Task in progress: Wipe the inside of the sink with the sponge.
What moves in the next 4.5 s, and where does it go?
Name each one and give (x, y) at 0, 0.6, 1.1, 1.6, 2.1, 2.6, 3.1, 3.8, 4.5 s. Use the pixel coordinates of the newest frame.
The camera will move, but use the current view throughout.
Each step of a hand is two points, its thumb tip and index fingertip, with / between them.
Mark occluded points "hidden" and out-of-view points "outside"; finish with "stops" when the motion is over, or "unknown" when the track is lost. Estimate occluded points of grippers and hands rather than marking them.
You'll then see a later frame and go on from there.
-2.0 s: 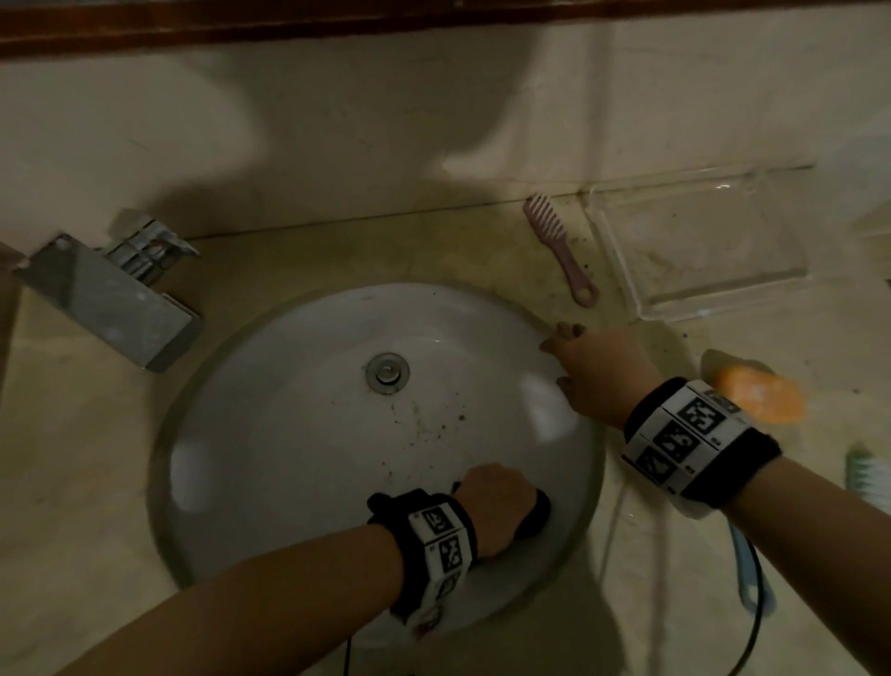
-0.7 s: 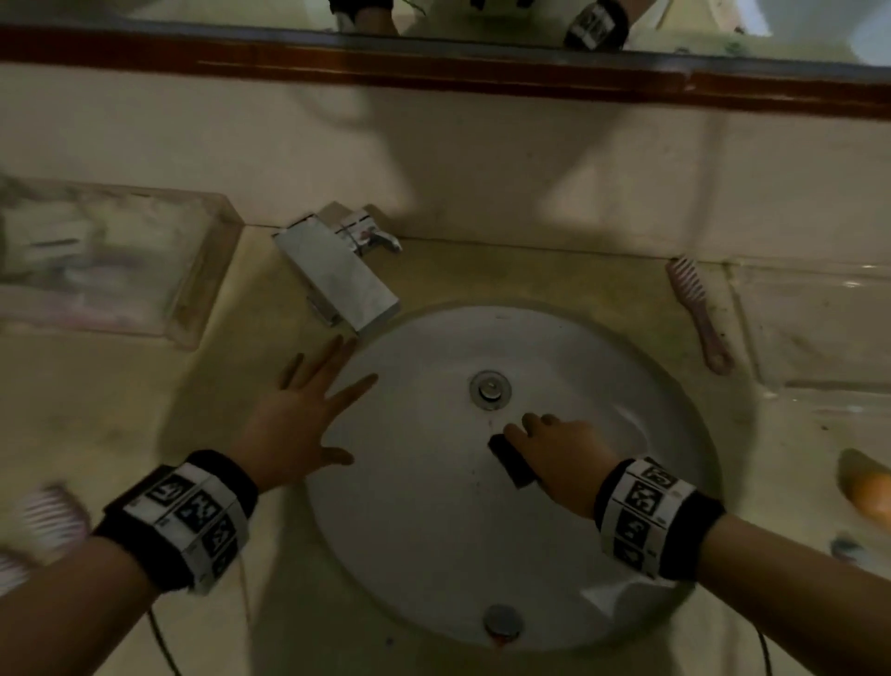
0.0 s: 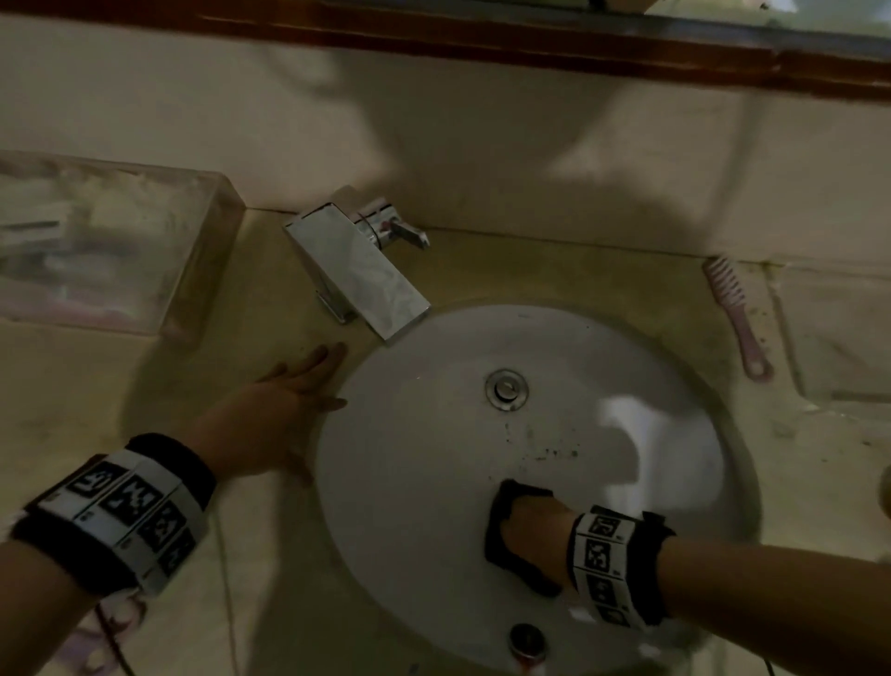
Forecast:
black sponge cloth: (510, 534) (489, 465) (521, 453) (601, 500) (542, 408) (474, 498) (432, 525) (482, 517) (541, 434)
left hand: (329, 478)/(357, 392) (336, 474)/(360, 396) (336, 481)/(357, 401) (334, 478)/(356, 400) (336, 478)/(355, 403) (339, 477)/(357, 403) (336, 478)/(358, 401) (338, 487)/(361, 407) (334, 491)/(357, 414)
right hand: (550, 595)/(546, 561) (491, 473)/(487, 440) (522, 450)/(524, 441) (589, 479)/(580, 464) (541, 398)/(530, 378) (484, 483)/(470, 464) (428, 513)/(423, 463) (473, 512)/(465, 471) (539, 428)/(530, 393)

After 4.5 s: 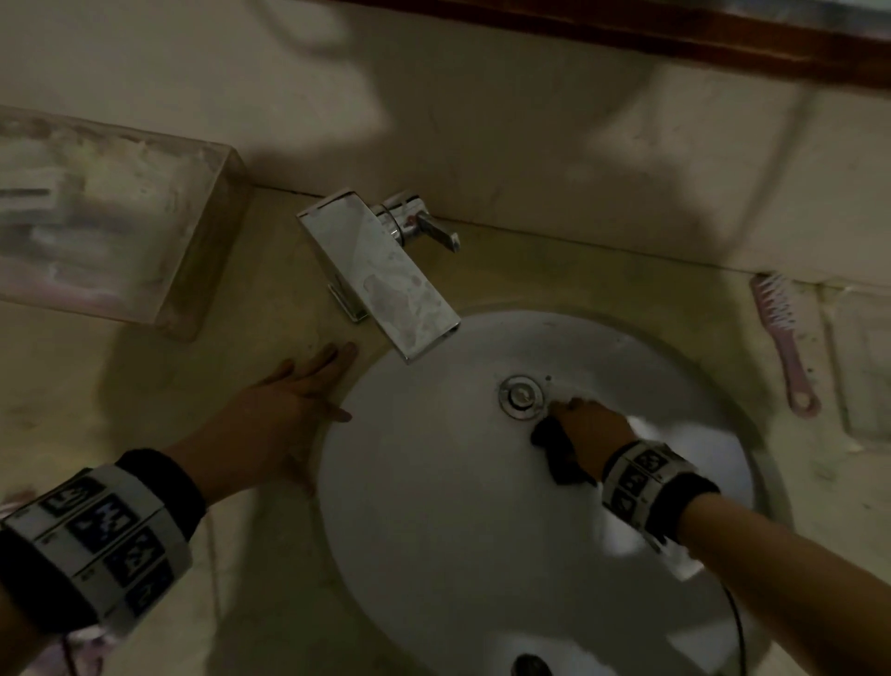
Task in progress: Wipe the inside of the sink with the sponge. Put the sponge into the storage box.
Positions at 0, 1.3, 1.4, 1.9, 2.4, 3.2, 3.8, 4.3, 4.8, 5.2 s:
black sponge cloth: (557, 449) (499, 353) (467, 358) (403, 417) (473, 366) (480, 385) (541, 441) (797, 491) outside outside
left hand: (339, 507)/(366, 420) (328, 505)/(359, 435) (329, 502)/(361, 431) (330, 499)/(374, 428) (329, 502)/(351, 437) (340, 491)/(358, 431) (557, 551)/(525, 432) (754, 466)/(740, 491) outside outside
right hand: (556, 443)/(548, 404) (504, 352)/(520, 334) (476, 356)/(486, 329) (405, 410)/(407, 376) (489, 368)/(508, 342) (496, 375)/(509, 355) (557, 434)/(569, 393) outside outside outside

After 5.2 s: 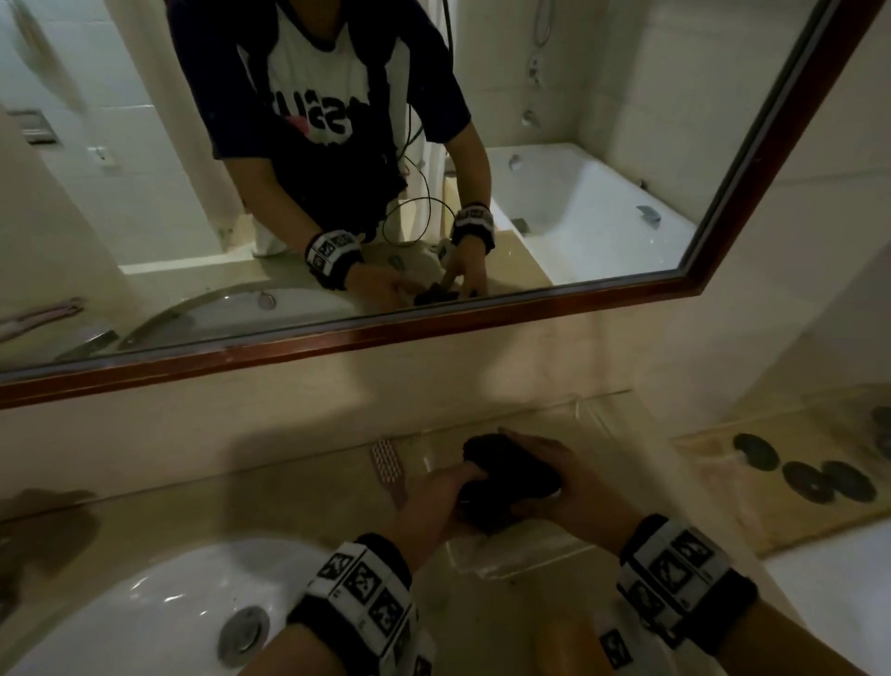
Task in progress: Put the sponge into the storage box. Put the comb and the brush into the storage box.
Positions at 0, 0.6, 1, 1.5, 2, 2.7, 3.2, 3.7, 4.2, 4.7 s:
black sponge cloth: (504, 481) (492, 507) (487, 511) stops
orange soap-shaped block: (574, 647) (574, 647) (574, 647) (574, 647) (558, 655) (506, 454) (456, 455) (453, 457) (459, 454) (464, 451)
pink brush: (390, 471) (390, 471) (390, 471) (390, 471) (408, 502) (404, 464) (400, 471) (399, 457) (493, 450) (569, 460)
left hand: (486, 466)/(496, 473) (490, 497)/(485, 488) (481, 520)/(481, 502) (387, 484)/(386, 455) (414, 471)/(378, 447) (409, 477)/(383, 450) (409, 482)/(383, 441) (406, 481)/(389, 424) (515, 433)/(504, 381) (544, 437)/(539, 429)
right hand: (496, 505)/(498, 425) (510, 489)/(491, 488) (505, 506)/(492, 503) (558, 625)/(538, 559) (557, 675)/(531, 606) (517, 475)/(483, 420) (468, 459)/(446, 435) (477, 453)/(450, 446) (583, 450)/(568, 430) (631, 518)/(614, 489)

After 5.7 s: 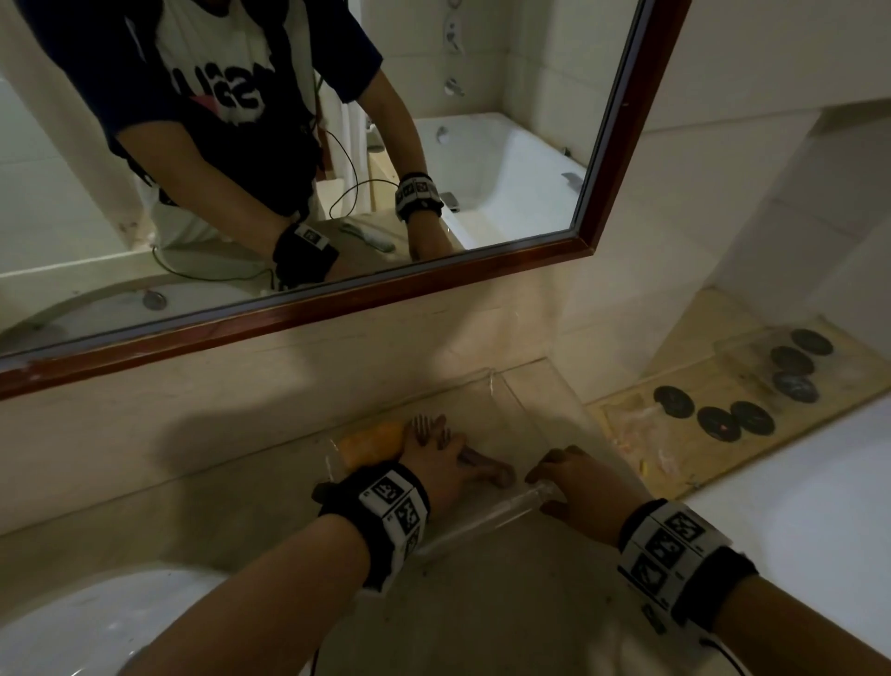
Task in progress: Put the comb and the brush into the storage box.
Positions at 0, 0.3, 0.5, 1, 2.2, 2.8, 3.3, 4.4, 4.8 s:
pink brush: (464, 453) (460, 457) (440, 443) (427, 440) (462, 453) (462, 453) (462, 453) (462, 453) (440, 439)
blue brush: hidden hidden hidden hidden outside outside (455, 661) (422, 453) (426, 456)
green brush: hidden hidden hidden hidden outside outside (547, 617) (465, 400) (479, 402)
left hand: (460, 483)/(496, 468) (438, 479)/(477, 455) (483, 501)/(506, 458) (456, 496)/(485, 479) outside outside/(449, 635) (469, 618)/(449, 545) (431, 433)/(391, 410) (421, 422)/(391, 411)
right hand: (534, 500)/(519, 470) (535, 495)/(517, 467) (526, 489)/(509, 459) (523, 499)/(506, 470) outside outside/(562, 637) (549, 667)/(543, 588) (463, 405)/(462, 364) (448, 448)/(452, 433)

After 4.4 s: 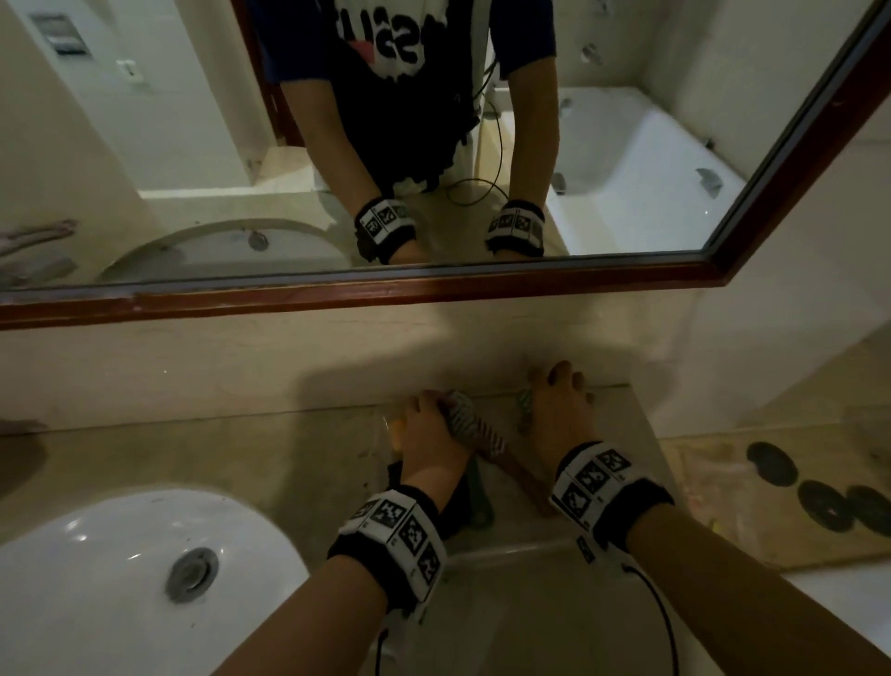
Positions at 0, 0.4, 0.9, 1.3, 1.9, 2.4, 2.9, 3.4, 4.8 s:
pink brush: (511, 466) (491, 446) (490, 447) (510, 422) (509, 445) stops
green brush: (526, 411) (541, 418) (541, 418) (549, 429) (560, 446) (551, 431) (540, 439) stops
left hand: (483, 438)/(447, 404) (476, 425)/(447, 404) (464, 413)/(447, 397) (465, 409)/(467, 390) (483, 453)/(470, 390) (477, 455)/(470, 390) (466, 443)/(459, 393) (152, 578)/(168, 518) outside
right hand: (524, 418)/(532, 372) (497, 458)/(504, 442) (498, 469)/(511, 462) (502, 420)/(514, 441) (552, 429)/(569, 421) (532, 447)/(559, 448) (546, 415)/(555, 411) (329, 506)/(349, 457) outside

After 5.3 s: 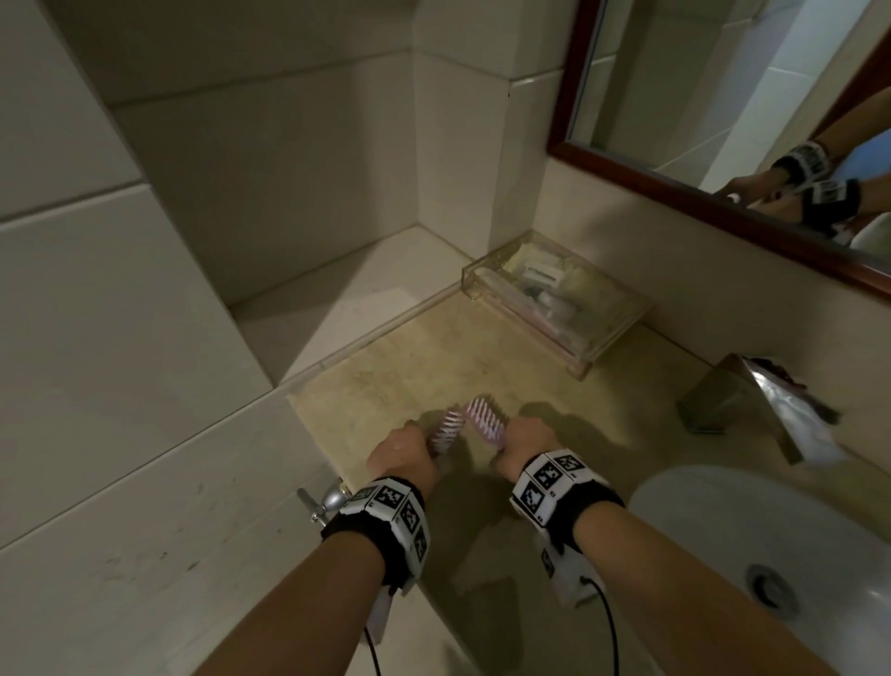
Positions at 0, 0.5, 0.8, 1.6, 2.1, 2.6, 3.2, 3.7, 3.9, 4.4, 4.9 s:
pink brush: (441, 436) (475, 432) (683, 551) outside outside outside outside outside outside outside outside
pink brush: (490, 426) (581, 409) (808, 528) outside outside outside outside outside outside outside outside
left hand: (438, 446)/(417, 438) (481, 443)/(471, 428) (662, 521)/(661, 527) outside outside outside outside outside outside outside outside
right hand: (498, 457)/(509, 443) (562, 446)/(578, 431) (770, 565)/(779, 539) outside outside outside outside outside outside outside outside

